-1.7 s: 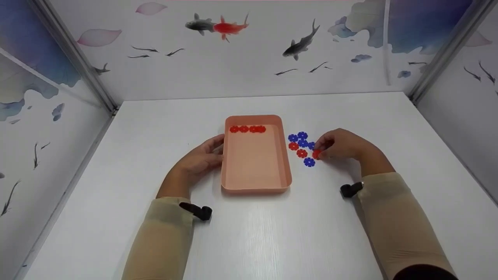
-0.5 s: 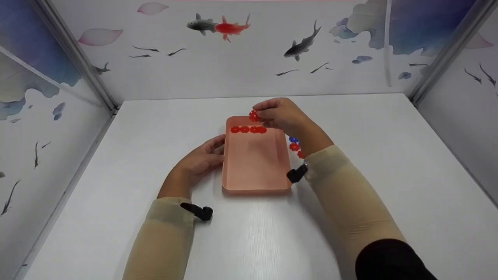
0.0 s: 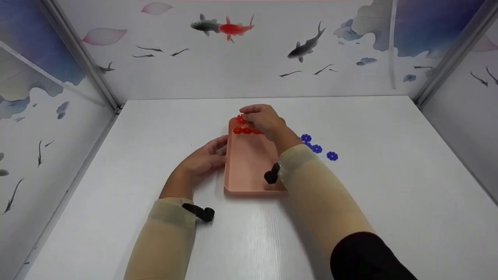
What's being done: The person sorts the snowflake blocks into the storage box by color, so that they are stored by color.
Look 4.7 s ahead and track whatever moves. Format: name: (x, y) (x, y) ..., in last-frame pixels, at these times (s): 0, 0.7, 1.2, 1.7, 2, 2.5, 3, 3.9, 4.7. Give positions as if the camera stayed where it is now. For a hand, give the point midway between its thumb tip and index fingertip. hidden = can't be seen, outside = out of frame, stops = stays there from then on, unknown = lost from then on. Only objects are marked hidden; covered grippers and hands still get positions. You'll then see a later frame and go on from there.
red snowflake block: (240, 120) (238, 138) stops
right hand: (246, 115) (245, 131) (245, 132) (240, 119) (253, 112) (297, 118) (305, 137) (308, 154) (306, 157)

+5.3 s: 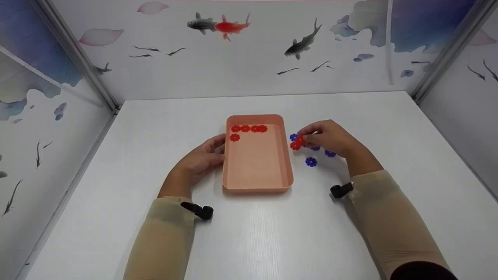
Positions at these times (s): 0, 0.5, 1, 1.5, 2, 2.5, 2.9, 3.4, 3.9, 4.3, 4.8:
red snowflake block: (300, 141) (290, 133) (266, 123) (254, 122) (245, 131) (245, 136) stops
right hand: (304, 137) (295, 130) (271, 118) (251, 115) (251, 124) (252, 129) (251, 118) (283, 109) (305, 124) (307, 135) (301, 144)

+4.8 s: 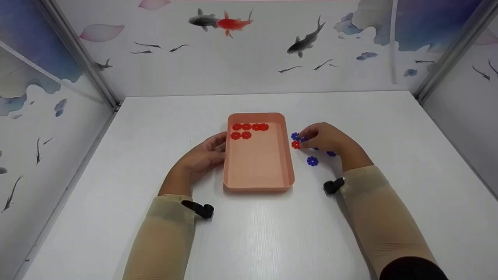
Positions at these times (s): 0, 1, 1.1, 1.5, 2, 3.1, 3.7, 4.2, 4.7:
red snowflake block: (296, 145) (299, 147) (299, 147) (299, 147) (300, 142) (258, 124) (257, 130) (257, 134) (257, 136)
right hand: (302, 143) (302, 149) (303, 149) (305, 146) (306, 141) (264, 118) (263, 123) (262, 127) (258, 121)

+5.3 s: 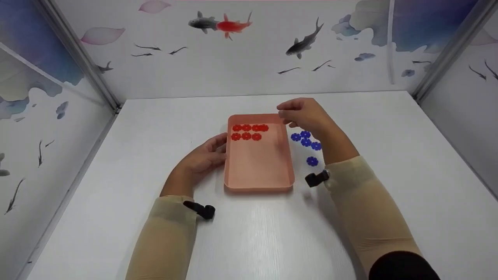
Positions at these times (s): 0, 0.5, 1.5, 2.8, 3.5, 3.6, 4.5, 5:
blue snowflake block: (331, 152) (331, 152) (331, 152) (333, 149) (310, 138) (306, 137) (247, 121) (238, 128)
right hand: (282, 112) (316, 125) (332, 148) (333, 148) (315, 137) (310, 136) (251, 116) (241, 124)

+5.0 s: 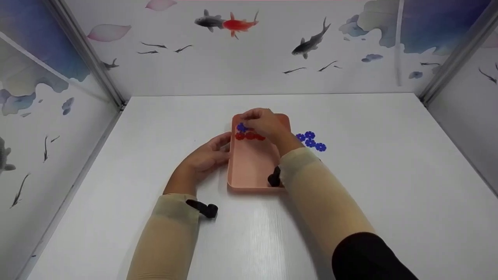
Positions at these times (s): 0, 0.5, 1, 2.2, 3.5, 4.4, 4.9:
blue snowflake block: (242, 128) (240, 147) stops
right hand: (245, 123) (244, 141) (244, 139) (294, 116) (322, 141) (323, 145) (323, 138)

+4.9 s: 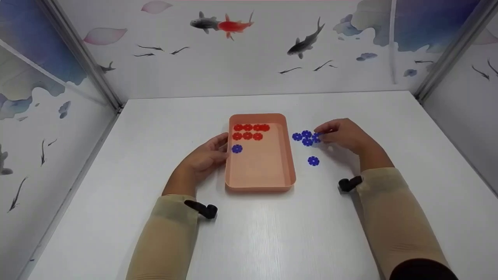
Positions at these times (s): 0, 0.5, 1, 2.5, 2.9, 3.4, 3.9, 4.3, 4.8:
blue snowflake block: (317, 138) (294, 128) (263, 125) (248, 147) stops
right hand: (320, 137) (299, 126) (267, 121) (250, 135) (261, 121) (305, 134) (313, 152) (314, 161) (315, 161)

